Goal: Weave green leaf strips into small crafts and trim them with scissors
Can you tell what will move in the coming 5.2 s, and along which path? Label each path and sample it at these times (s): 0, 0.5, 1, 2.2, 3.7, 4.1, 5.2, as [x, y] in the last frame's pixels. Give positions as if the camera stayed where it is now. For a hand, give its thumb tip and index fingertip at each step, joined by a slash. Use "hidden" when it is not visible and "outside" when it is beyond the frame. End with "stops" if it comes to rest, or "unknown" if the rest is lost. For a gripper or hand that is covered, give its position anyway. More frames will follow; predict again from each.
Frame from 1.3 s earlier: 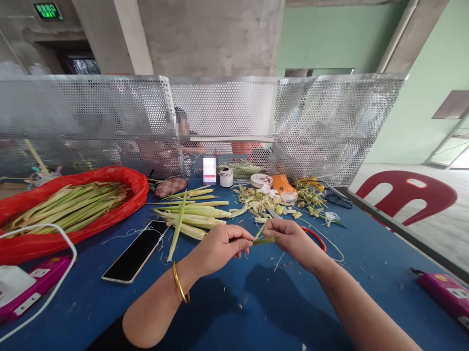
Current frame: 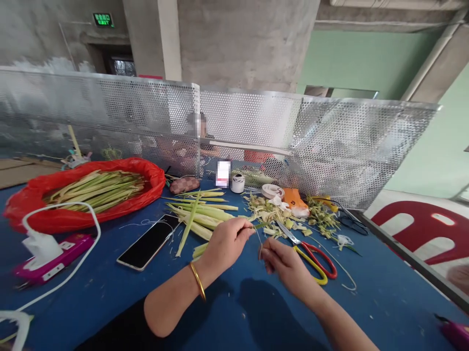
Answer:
bunch of green leaf strips: [202, 251] [255, 235] [206, 259] [237, 228] [235, 230] [259, 256] [261, 234]
thin white string: [259, 240] [258, 241] [258, 241] [259, 240] [251, 243] [263, 252] [258, 240]
left hand: [252, 229]/[253, 234] [255, 239]/[258, 240] [254, 235]/[254, 239] [254, 228]/[252, 231] [247, 229]/[250, 230] [254, 252]/[259, 257] [255, 236]/[255, 237]
right hand: [261, 249]/[263, 262] [262, 251]/[264, 267] [260, 258]/[263, 273] [260, 246]/[262, 262] [258, 262]/[257, 275] [275, 244]/[276, 263] [264, 250]/[262, 260]

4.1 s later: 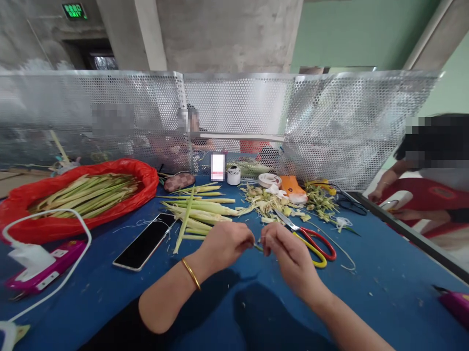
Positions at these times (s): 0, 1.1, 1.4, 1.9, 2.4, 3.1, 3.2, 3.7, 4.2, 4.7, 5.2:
bunch of green leaf strips: [256, 247] [255, 225] [252, 226] [250, 235] [233, 279] [241, 297] [239, 297] [242, 298] [242, 300] [240, 290] [241, 292]
thin white string: [259, 243] [253, 232] [258, 252] [251, 238] [260, 232] [263, 245] [262, 243] [260, 240] [257, 237] [250, 239] [254, 242]
left hand: [250, 243]/[255, 248] [249, 227]/[250, 228] [248, 228]/[251, 227] [252, 235]/[257, 234] [254, 229]/[256, 231] [265, 248]/[266, 251] [265, 246]/[265, 249] [265, 241]/[263, 245] [256, 238]/[258, 241] [252, 234]/[255, 234] [255, 235]/[251, 236]
right hand: [269, 234]/[271, 253] [259, 241]/[258, 251] [259, 250]/[257, 262] [255, 251]/[253, 264] [266, 226]/[264, 230] [258, 234]/[269, 246] [259, 233]/[268, 246] [260, 232]/[263, 242] [258, 234]/[259, 243] [253, 247]/[248, 247] [257, 243]/[258, 249]

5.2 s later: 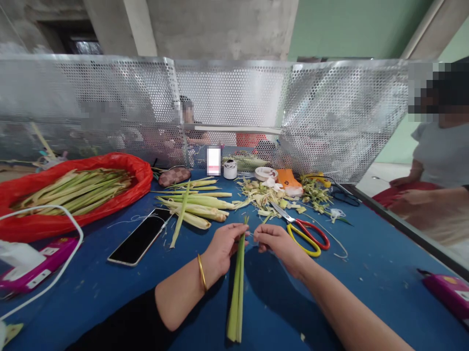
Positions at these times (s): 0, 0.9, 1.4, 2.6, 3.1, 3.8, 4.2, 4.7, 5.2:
bunch of green leaf strips: [238, 283] [245, 295] [242, 288] [242, 300] [241, 304] stops
left hand: [251, 228]/[248, 229] [255, 240]/[254, 244] [256, 232]/[252, 237] [256, 238]/[255, 243] [256, 243]/[257, 249] [257, 240]/[259, 247] [257, 237]/[257, 244] [256, 244]/[254, 242] [248, 241]/[251, 241]
right hand: [253, 236]/[255, 241] [256, 231]/[255, 236] [252, 229]/[254, 236] [257, 238]/[263, 237] [255, 233]/[258, 241] [263, 219]/[262, 212] [255, 231]/[258, 237] [264, 235]/[260, 235] [255, 243]/[249, 241]

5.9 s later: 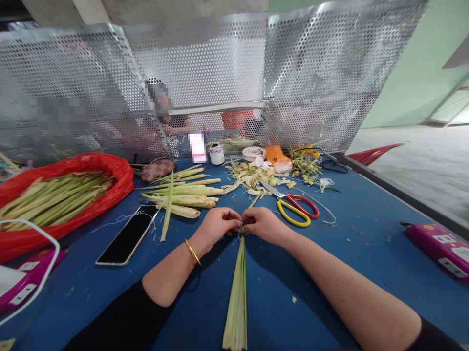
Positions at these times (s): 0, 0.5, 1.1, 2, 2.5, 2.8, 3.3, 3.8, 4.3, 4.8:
bunch of green leaf strips: [238, 288] [234, 286] [234, 284] [233, 275] [233, 275] [232, 275] stops
left hand: [241, 224]/[242, 222] [245, 224]/[238, 223] [238, 224]/[237, 224] [235, 220]/[235, 220] [237, 221]/[240, 219] [236, 222]/[240, 221] [234, 217]/[238, 218] stops
right hand: [242, 230]/[244, 230] [244, 226]/[243, 226] [243, 225]/[243, 227] [241, 221]/[241, 223] [242, 221]/[241, 223] [242, 221]/[241, 223] [242, 220]/[234, 216] [241, 219]/[241, 220] [243, 216]/[245, 218] [246, 213]/[245, 212]

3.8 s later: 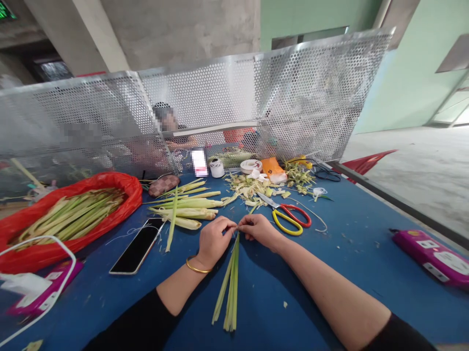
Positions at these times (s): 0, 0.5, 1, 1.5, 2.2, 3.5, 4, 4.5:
bunch of green leaf strips: [231, 279] [232, 278] [230, 279] [230, 280] [230, 279] [224, 284] [223, 274] [222, 277]
left hand: [234, 227]/[236, 228] [233, 228]/[235, 230] [233, 229]/[235, 231] [233, 230]/[236, 233] [227, 233]/[229, 236] [235, 242]/[237, 240] [236, 228]/[235, 232] [236, 230]/[234, 234]

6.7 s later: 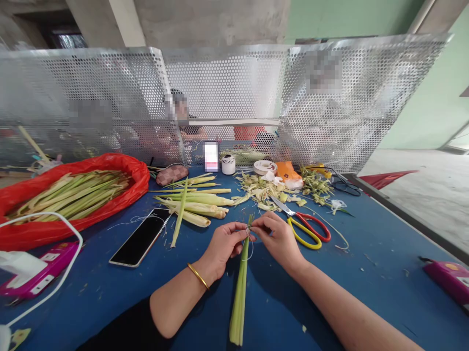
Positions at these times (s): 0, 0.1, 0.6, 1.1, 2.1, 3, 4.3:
bunch of green leaf strips: [240, 283] [241, 283] [242, 285] [242, 283] [241, 286] [242, 292] [246, 285]
thin white string: [251, 245] [253, 245] [252, 246] [250, 244] [248, 239] [246, 241] [250, 233]
left hand: [252, 231]/[251, 232] [253, 231]/[253, 234] [254, 233]/[254, 232] [251, 231]/[250, 231] [251, 233]/[250, 237] [253, 237]/[248, 239] [242, 223]/[239, 235]
right hand: [254, 226]/[252, 230] [254, 226]/[252, 231] [256, 225]/[255, 232] [255, 228]/[254, 235] [254, 232]/[251, 237] [248, 232]/[255, 239] [256, 234]/[260, 242]

